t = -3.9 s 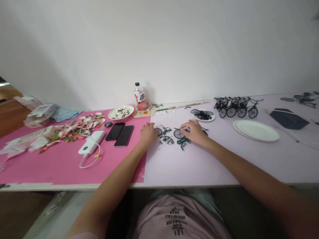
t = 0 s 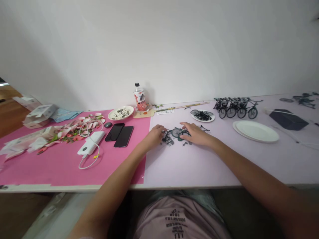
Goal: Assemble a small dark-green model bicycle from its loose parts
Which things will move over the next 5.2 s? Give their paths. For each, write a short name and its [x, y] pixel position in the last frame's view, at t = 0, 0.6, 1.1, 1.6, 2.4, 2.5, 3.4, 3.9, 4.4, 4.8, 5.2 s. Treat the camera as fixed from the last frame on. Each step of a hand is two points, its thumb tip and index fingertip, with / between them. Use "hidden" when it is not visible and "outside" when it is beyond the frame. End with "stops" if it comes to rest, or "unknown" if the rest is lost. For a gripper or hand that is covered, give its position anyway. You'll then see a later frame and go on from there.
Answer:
dark-green model bicycle frame: [202, 128] [202, 128] [202, 128] [202, 128] [202, 128] [202, 128] [202, 128] [202, 128] [195, 129] [195, 129] [198, 125]
black spoked model wheel: [177, 133] [177, 133] [176, 132] [176, 132] [178, 132] [178, 133] [184, 130] stops
right hand: [181, 136]/[179, 124] [182, 134]/[179, 125] [184, 132]/[178, 128] [181, 135]/[178, 130] [179, 137]/[179, 134] [179, 137]/[178, 133] [186, 125]/[186, 123] [197, 121]/[197, 120] [192, 128]/[196, 124] [193, 131]/[196, 124] [197, 126]/[199, 122]

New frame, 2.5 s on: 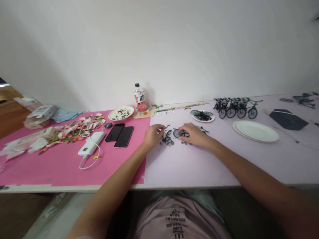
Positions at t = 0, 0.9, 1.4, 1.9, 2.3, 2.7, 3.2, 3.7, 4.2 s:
thin black model handlebar: [166, 127] [166, 127] [164, 129] [159, 128] stops
dark-green model bicycle frame: [203, 129] [203, 129] [203, 129] [194, 129] [195, 129] [198, 125] [199, 127] stops
left hand: [163, 130]/[165, 128] [164, 130]/[165, 127] [163, 131]/[165, 127] [161, 129]/[160, 119] [162, 130]/[161, 121] [162, 130]/[163, 122] stops
right hand: [179, 138]/[178, 133] [186, 126]/[186, 123] [197, 122]/[197, 120] [192, 128]/[196, 124] [193, 131]/[196, 124] [197, 126]/[198, 123] [187, 127]/[185, 130] [179, 137]/[178, 138] [175, 142]/[173, 141]

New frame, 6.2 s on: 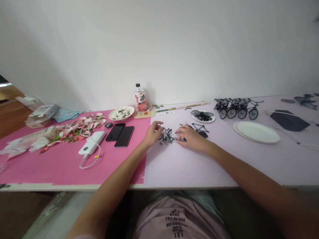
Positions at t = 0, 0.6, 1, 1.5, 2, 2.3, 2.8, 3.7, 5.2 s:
thin black model handlebar: [162, 130] [163, 131] [168, 131] [172, 129] [171, 129] [169, 130] [170, 129] [162, 127] [163, 124]
left hand: [162, 128]/[162, 124] [163, 128]/[163, 124] [169, 132]/[170, 127] [176, 134]/[175, 133] [175, 133]/[173, 135] [173, 130]/[173, 133] [172, 129]/[173, 132] [159, 122]/[157, 130] [163, 124]/[163, 129]
right hand: [177, 142]/[179, 145] [176, 139]/[178, 142] [176, 133]/[175, 136] [177, 132]/[177, 137] [180, 129]/[177, 130] [180, 130]/[177, 130] [180, 131]/[176, 130] [176, 143]/[172, 143] [190, 126]/[188, 127]

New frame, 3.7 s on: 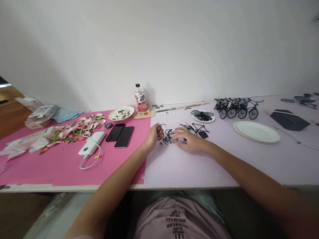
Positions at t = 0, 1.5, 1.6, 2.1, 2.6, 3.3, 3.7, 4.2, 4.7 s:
thin black model handlebar: [161, 127] [163, 125] [161, 124] [157, 124] [155, 125] [156, 125] [162, 125] [164, 127] [163, 128]
left hand: [159, 122]/[156, 130] [163, 124]/[163, 129] [161, 123]/[161, 128] [158, 119]/[154, 128] [157, 119]/[156, 128] [159, 119]/[156, 125] [164, 128]/[163, 125] [166, 129]/[166, 127] [166, 128]/[166, 126]
right hand: [176, 143]/[172, 143] [190, 126]/[188, 127] [190, 126]/[188, 127] [184, 129]/[184, 129] [186, 130]/[185, 131] [185, 129]/[185, 132] [183, 129]/[184, 132] [176, 139]/[176, 137] [179, 135]/[178, 135]

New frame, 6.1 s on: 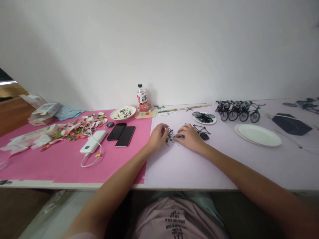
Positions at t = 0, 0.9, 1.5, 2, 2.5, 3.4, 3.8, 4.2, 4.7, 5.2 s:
thin black model handlebar: [165, 129] [166, 129] [167, 130] [168, 131] [172, 133] stops
left hand: [168, 129]/[168, 128] [168, 130]/[168, 128] [169, 131]/[169, 129] [169, 133]/[170, 130] [174, 137]/[176, 134] [173, 137]/[176, 134] [173, 135]/[176, 132] [174, 136]/[177, 133] [175, 136]/[174, 134] [176, 136]/[174, 134]
right hand: [173, 138]/[176, 139] [181, 137]/[177, 137] [176, 137]/[175, 138] [176, 137]/[176, 139] [178, 130]/[177, 132] [178, 131]/[178, 133] [177, 131]/[177, 134] stops

